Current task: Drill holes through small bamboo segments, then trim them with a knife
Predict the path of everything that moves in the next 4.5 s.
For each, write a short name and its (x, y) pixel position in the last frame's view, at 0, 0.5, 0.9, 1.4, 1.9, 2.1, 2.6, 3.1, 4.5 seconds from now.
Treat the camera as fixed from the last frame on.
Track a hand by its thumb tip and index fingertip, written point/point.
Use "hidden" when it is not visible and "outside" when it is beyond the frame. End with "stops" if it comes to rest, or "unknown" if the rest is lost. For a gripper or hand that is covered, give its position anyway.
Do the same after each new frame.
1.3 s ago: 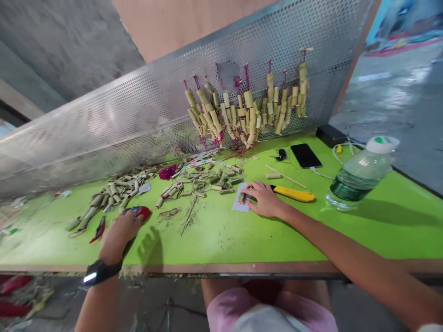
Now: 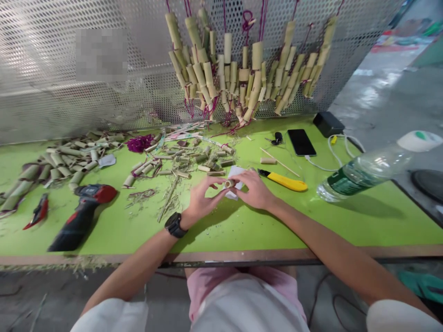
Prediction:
short thick bamboo segment: (229, 184) (230, 186) (232, 185) (232, 185) (252, 171) (246, 169) (229, 188) (233, 190) (236, 189)
short thin bamboo segment: hidden hidden (226, 183) (227, 185) (212, 185) (207, 186) (192, 186) stops
left hand: (229, 190)/(226, 182) (229, 190)/(230, 186) (223, 183)/(223, 184) (227, 188)/(227, 179) (214, 177)/(215, 166) (228, 182)/(227, 169) (235, 194)/(231, 182) (235, 193)/(235, 185) (239, 197)/(232, 189)
right hand: (228, 188)/(224, 184) (227, 190)/(224, 187) (228, 189)/(227, 185) (231, 189)/(228, 183) (252, 176)/(258, 180) (245, 176)/(245, 173) (236, 193)/(229, 184) (238, 187)/(232, 185) (237, 191)/(244, 198)

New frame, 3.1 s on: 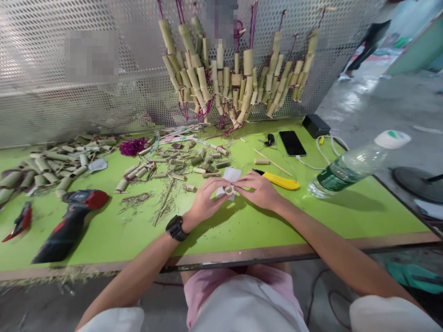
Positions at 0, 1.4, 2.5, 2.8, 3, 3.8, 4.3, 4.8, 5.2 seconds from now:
short thick bamboo segment: (229, 190) (231, 190) (250, 188) (233, 200) (207, 183) (212, 182) (212, 178) (208, 173) (203, 172)
left hand: (231, 193)/(231, 186) (235, 197)/(228, 190) (236, 195)/(234, 181) (241, 203)/(240, 195) (222, 181)/(219, 180) (218, 184)/(217, 180) (217, 182)/(215, 178) (214, 173)/(212, 169) (212, 174)/(210, 167)
right hand: (234, 188)/(228, 186) (233, 192)/(240, 198) (242, 178)/(243, 203) (224, 196)/(239, 208) (232, 187)/(243, 199) (256, 168)/(257, 163) (255, 172)/(256, 172) (233, 159)/(230, 159) (215, 155)/(213, 153)

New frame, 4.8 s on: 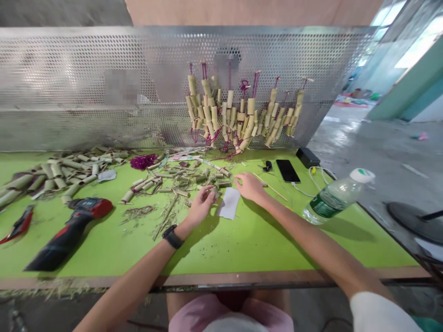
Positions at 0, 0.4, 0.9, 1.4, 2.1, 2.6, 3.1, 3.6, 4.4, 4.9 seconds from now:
short thick bamboo segment: (214, 191) (211, 189) (218, 197) (217, 200) (218, 206) (215, 235) (215, 235) (215, 223) (216, 207) hidden
slim pale bamboo segment: hidden (219, 172) (228, 197) (226, 200) (227, 202) (229, 202) (241, 203) (239, 202) (240, 201) (241, 196)
left hand: (216, 192)/(214, 188) (215, 193)/(214, 186) (222, 201)/(221, 192) (225, 205)/(225, 196) (223, 200)/(224, 199) (226, 202)/(228, 197) (231, 213)/(229, 202) (226, 233)/(215, 228) (226, 203)/(224, 205) (203, 173)/(192, 178)
right hand: (234, 181)/(232, 180) (218, 176)/(216, 174) (225, 202)/(223, 194) (227, 207)/(221, 194) (229, 205)/(224, 200) (242, 197)/(249, 210) (251, 187)/(254, 201) (246, 187)/(245, 194) (238, 192)/(234, 193) (237, 197)/(234, 198)

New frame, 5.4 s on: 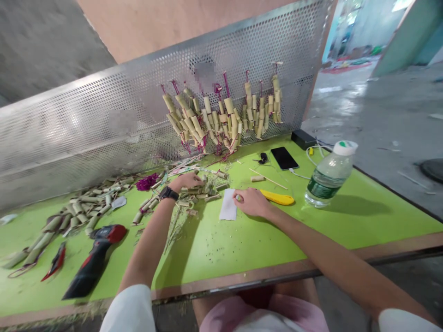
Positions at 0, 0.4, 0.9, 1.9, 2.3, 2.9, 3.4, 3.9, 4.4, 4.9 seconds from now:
short thick bamboo segment: hidden hidden (203, 197) (213, 210) (199, 203) hidden hidden hidden hidden hidden
wide green bamboo segment: hidden (194, 188) (210, 192) (226, 204) (210, 193) (194, 183) (218, 200) (219, 199) (220, 198) (213, 197)
left hand: (204, 182)/(200, 184) (192, 195)/(196, 189) (220, 201)/(218, 190) (236, 209)/(231, 203) (216, 198)/(208, 199) (205, 182)/(201, 184) (232, 196)/(226, 201) (234, 194)/(231, 204) (223, 200)/(224, 191) (218, 200)/(215, 194)
right hand: (236, 199)/(233, 201) (234, 201)/(232, 203) (225, 193)/(222, 192) (227, 199)/(237, 210) (230, 198)/(239, 208) (224, 202)/(225, 204) (220, 210)/(223, 205) (225, 198)/(231, 210) (236, 177)/(249, 196) (247, 187)/(247, 185)

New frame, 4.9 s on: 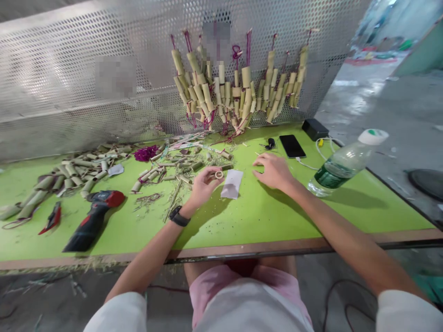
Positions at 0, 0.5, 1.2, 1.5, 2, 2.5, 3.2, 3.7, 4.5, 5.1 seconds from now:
yellow utility knife: (275, 180) (271, 179) (251, 189) (252, 187) (252, 187) (272, 165) (270, 181) (256, 175) (251, 189) (257, 182)
wide green bamboo segment: (219, 174) (225, 180) (221, 181) (225, 184) (223, 183) (183, 159) (195, 174) (237, 193) (229, 181) (226, 178)
left hand: (224, 178)/(221, 172) (226, 182)/(227, 175) (228, 184)/(226, 178) (232, 188)/(230, 180) (230, 186)/(227, 178) (190, 163)/(189, 158) (203, 179)/(202, 175) (244, 197)/(238, 193) (238, 191)/(233, 181) (230, 180)/(228, 174)
right hand: (253, 170)/(252, 168) (258, 178)/(261, 174) (241, 191)/(238, 185) (241, 188)/(235, 184) (241, 189)/(238, 184) (257, 164)/(258, 159) (255, 180)/(254, 176) (245, 175)/(245, 171) (241, 190)/(235, 183) (247, 182)/(244, 181)

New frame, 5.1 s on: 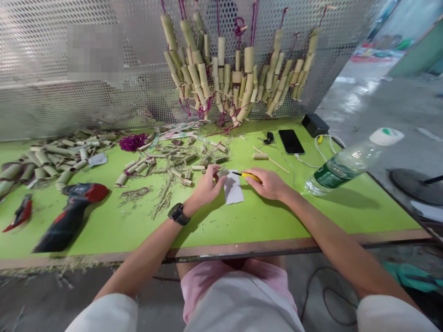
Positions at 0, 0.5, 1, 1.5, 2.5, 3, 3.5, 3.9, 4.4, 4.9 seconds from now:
wide green bamboo segment: (221, 173) (226, 181) (228, 183) (228, 181) (228, 184) (226, 183) (226, 182) (227, 182) (225, 182) (224, 186)
left hand: (226, 175)/(224, 169) (222, 177)/(226, 174) (226, 182)/(230, 179) (224, 177)/(228, 180) (225, 177)/(228, 181) (224, 175)/(225, 181) (224, 175)/(226, 180) (224, 175)/(227, 180) (222, 174)/(225, 180) (224, 176)/(223, 183)
right hand: (244, 178)/(240, 176) (241, 186)/(240, 181) (243, 183)/(236, 176) (244, 186)/(236, 180) (244, 184)/(237, 177) (243, 185)/(236, 179) (239, 178)/(238, 176) (237, 179)/(235, 175) stops

